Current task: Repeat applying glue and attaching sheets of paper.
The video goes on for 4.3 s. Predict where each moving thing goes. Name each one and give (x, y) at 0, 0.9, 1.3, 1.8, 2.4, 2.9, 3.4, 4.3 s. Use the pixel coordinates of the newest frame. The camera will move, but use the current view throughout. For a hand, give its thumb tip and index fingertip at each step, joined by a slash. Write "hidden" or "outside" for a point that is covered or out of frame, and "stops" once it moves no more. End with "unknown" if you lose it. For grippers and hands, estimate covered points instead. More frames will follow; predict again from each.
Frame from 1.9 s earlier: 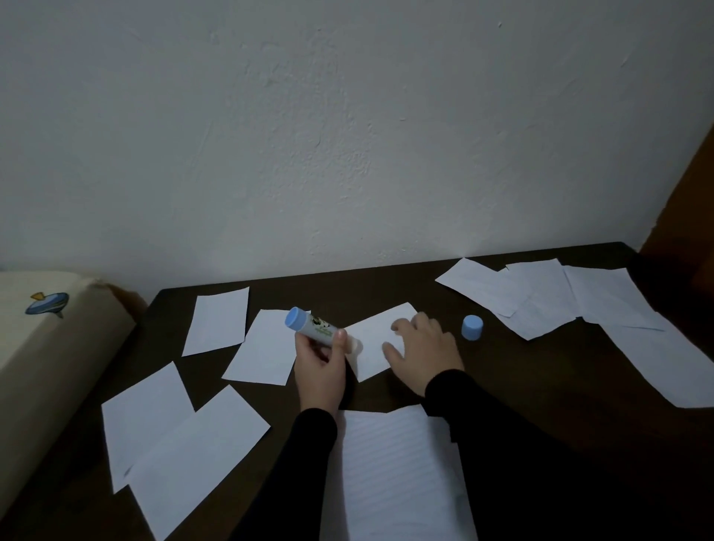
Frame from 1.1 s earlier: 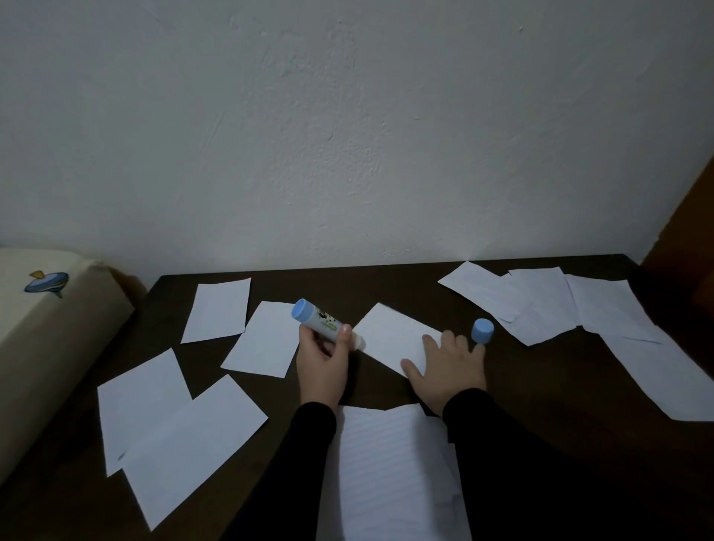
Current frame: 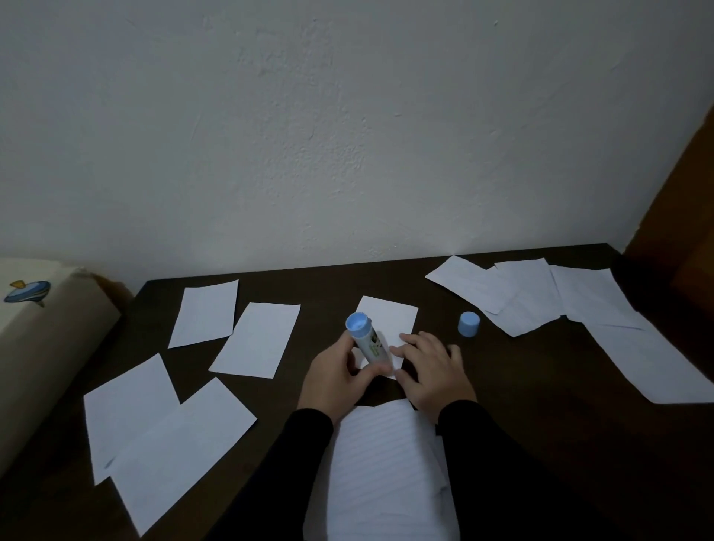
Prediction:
glue stick with blue base: (368, 340) (339, 324) (308, 323) (315, 321) (322, 322) stops
small plain white paper sheet: (384, 332) (381, 336) (390, 339) (392, 351) (398, 352) (407, 344) (398, 341) (400, 345)
lined white paper sheet: (472, 283) (472, 283) (472, 283) (472, 283) (472, 283) (472, 283) (472, 283) (466, 267)
left hand: (388, 363)/(370, 331) (353, 340)/(336, 316) (312, 321)/(294, 304) (327, 322)/(316, 319) (338, 323)/(301, 308) (398, 359)/(391, 334) (376, 354)/(383, 331) (377, 354)/(389, 333)
right hand: (395, 366)/(389, 346) (394, 366)/(388, 347) (390, 361)/(394, 346) (403, 360)/(412, 337) (405, 358)/(416, 333) (459, 331)/(460, 315) (491, 296)/(496, 281) (490, 274)/(497, 255)

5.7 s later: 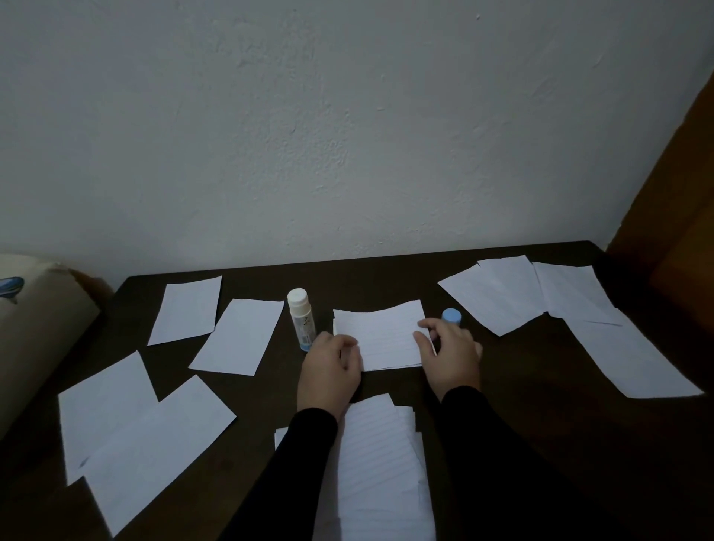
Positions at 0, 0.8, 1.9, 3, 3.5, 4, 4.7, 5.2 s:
glue stick with blue base: (302, 320) (302, 320) (302, 320) (302, 320) (302, 320) (292, 320) (259, 384) (258, 384)
lined white paper sheet: (380, 336) (381, 339) (380, 340) (379, 341) (376, 343) (373, 343) (363, 327) (363, 421)
left hand: (354, 344)/(356, 338) (375, 345)/(376, 317) (378, 350)/(348, 321) (370, 357)/(350, 324) (308, 356)/(296, 348) (304, 336)/(289, 323) (308, 418)/(263, 384) (302, 415)/(260, 382)
right hand: (419, 328)/(421, 319) (391, 342)/(385, 320) (389, 355)/(407, 318) (394, 355)/(410, 320) (396, 349)/(414, 326) (392, 349)/(410, 309) (384, 356)/(402, 312) (381, 433)/(394, 378)

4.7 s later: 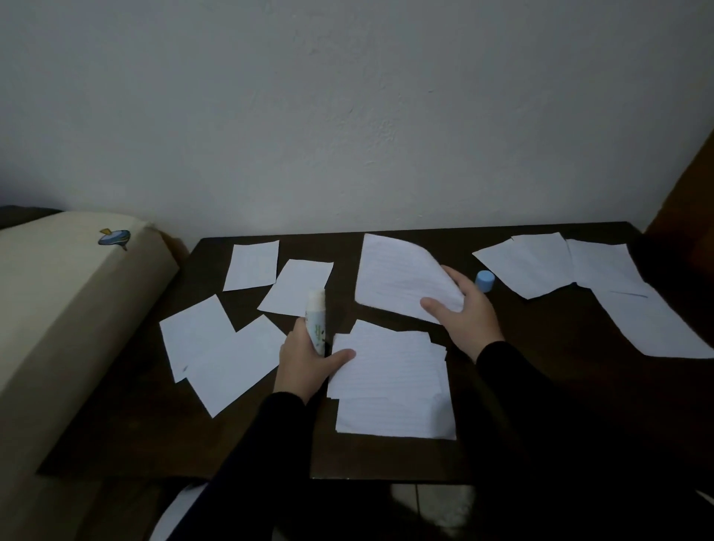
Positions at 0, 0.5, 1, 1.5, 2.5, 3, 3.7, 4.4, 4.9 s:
glue stick with blue base: (316, 322) (315, 322) (308, 318) (249, 305) (304, 288) (350, 263) (378, 284) (380, 284) (345, 276)
lined white paper sheet: (405, 279) (400, 361) (393, 359) (397, 370) stops
small plain white paper sheet: (297, 288) (297, 288) (297, 288) (295, 286) (369, 301) (381, 295) (373, 294) stops
left hand: (356, 350)/(319, 323) (351, 347)/(316, 320) (337, 330)/(312, 316) (276, 324)/(253, 301) (323, 303)/(305, 285) (355, 262)/(346, 255) (389, 292)/(380, 272) (387, 294)/(383, 274) (354, 281)/(338, 258)
right hand: (424, 300)/(440, 267) (416, 365)/(429, 326) (408, 355)/(416, 321) (315, 299)/(311, 281) (403, 305)/(396, 291) (401, 312)/(402, 284) stops

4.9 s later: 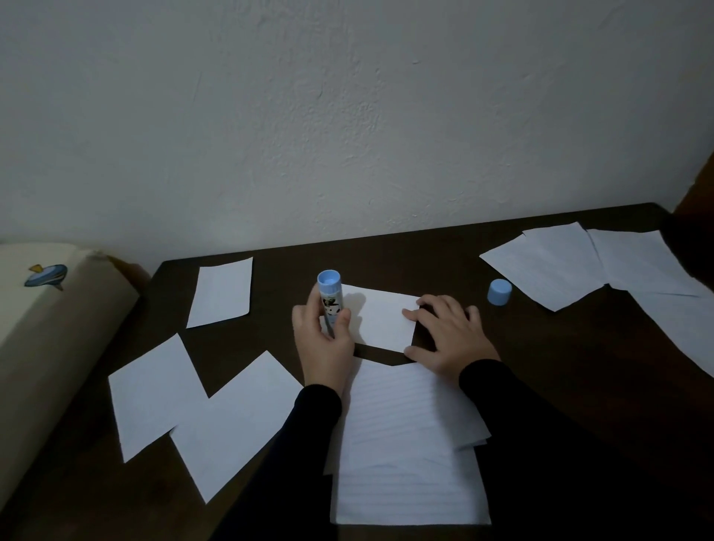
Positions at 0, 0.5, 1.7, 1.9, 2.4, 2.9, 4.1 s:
glue stick with blue base: (331, 301) (300, 304) (358, 301) (365, 305) (370, 306) (379, 313) (328, 295)
small plain white paper sheet: (370, 318) (369, 316) (378, 308) (419, 301) (417, 314) (416, 314) (403, 307)
left hand: (343, 309)/(320, 281) (311, 304)/(279, 292) (373, 311)/(351, 287) (378, 315)/(359, 291) (381, 316)/(366, 288) (387, 329)/(381, 300) (339, 298)/(313, 284)
right hand: (404, 342)/(403, 307) (402, 343)/(403, 307) (420, 329)/(404, 318) (407, 333)/(401, 318) (402, 347)/(417, 351) (404, 347)/(418, 348) (413, 336)/(403, 316)

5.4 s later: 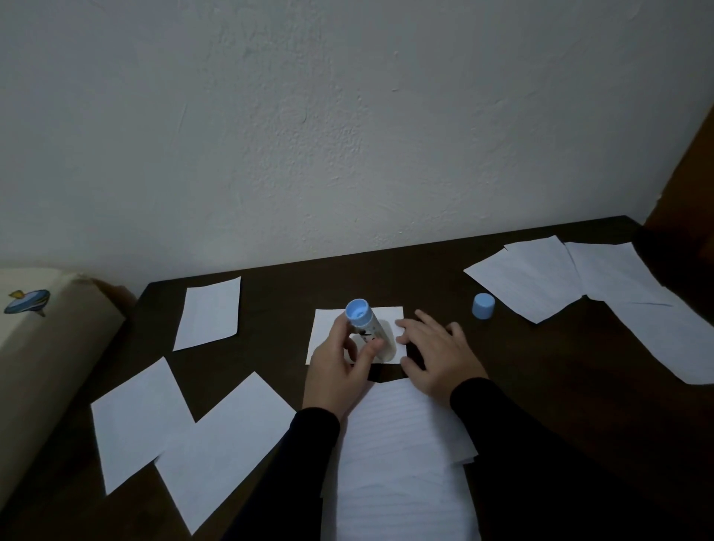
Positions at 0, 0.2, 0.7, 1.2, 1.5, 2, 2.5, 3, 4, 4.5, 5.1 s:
glue stick with blue base: (369, 329) (376, 331) (336, 320) (304, 322) (268, 332) (290, 322) (360, 324) (359, 322) (307, 312) (300, 317) (315, 311)
small plain white paper sheet: (357, 336) (357, 334) (358, 335) (359, 334) (363, 326) (376, 328) (384, 323) (385, 322) (391, 324) (396, 325) (406, 330)
left hand: (379, 338)/(365, 319) (384, 342)/(372, 317) (349, 328)/(329, 303) (317, 326)/(290, 305) (280, 325)/(242, 326) (300, 317)/(266, 312) (371, 335)/(357, 310) (368, 332)/(356, 302) (289, 320)/(285, 300) (316, 318)/(308, 314) (336, 319)/(296, 312)
right hand: (401, 354)/(394, 339) (399, 355)/(395, 340) (400, 353)/(394, 340) (401, 353)/(394, 341) (395, 352)/(397, 340) (401, 338)/(409, 319) (394, 348)/(392, 322) (394, 351)/(392, 323) (403, 349)/(402, 333) (409, 341)/(412, 315) (408, 343)/(423, 322)

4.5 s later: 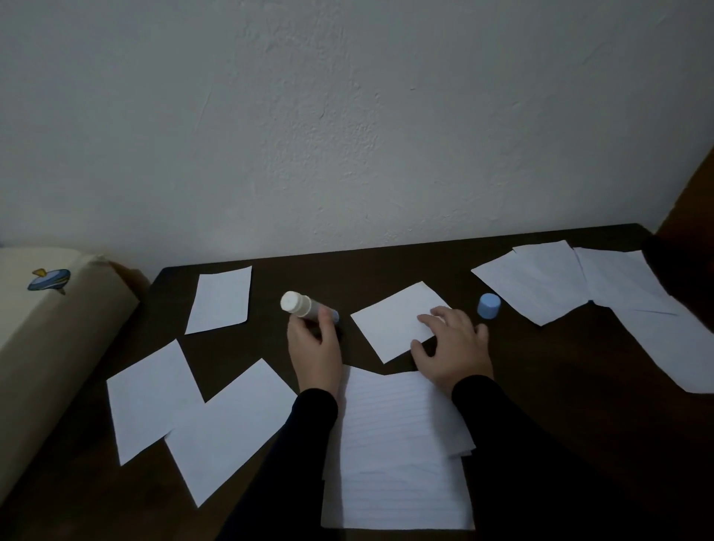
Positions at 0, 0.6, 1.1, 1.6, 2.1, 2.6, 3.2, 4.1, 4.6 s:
glue stick with blue base: (309, 308) (323, 302) stops
small plain white paper sheet: (402, 320) (411, 326) (426, 330) (424, 328) (425, 330) (423, 337) hidden hidden hidden
lined white paper sheet: (531, 287) (531, 287) (531, 287) (527, 287) (530, 281) (421, 306) (419, 325) (414, 330) (411, 333)
left hand: (324, 309)/(317, 306) (344, 311)/(305, 303) (417, 338)/(390, 306) (412, 340)/(384, 310) (412, 342)/(385, 309) (369, 313)/(380, 311) (377, 325)/(374, 325) (376, 333)/(382, 329) (380, 332)/(383, 329)
right hand: (413, 336)/(418, 312) (412, 338)/(428, 319) (519, 304)/(523, 291) (537, 306)/(571, 298) (559, 284)/(566, 281) (462, 298)/(460, 289) (466, 312)/(480, 288) (464, 326)/(458, 323) (443, 329)/(441, 316)

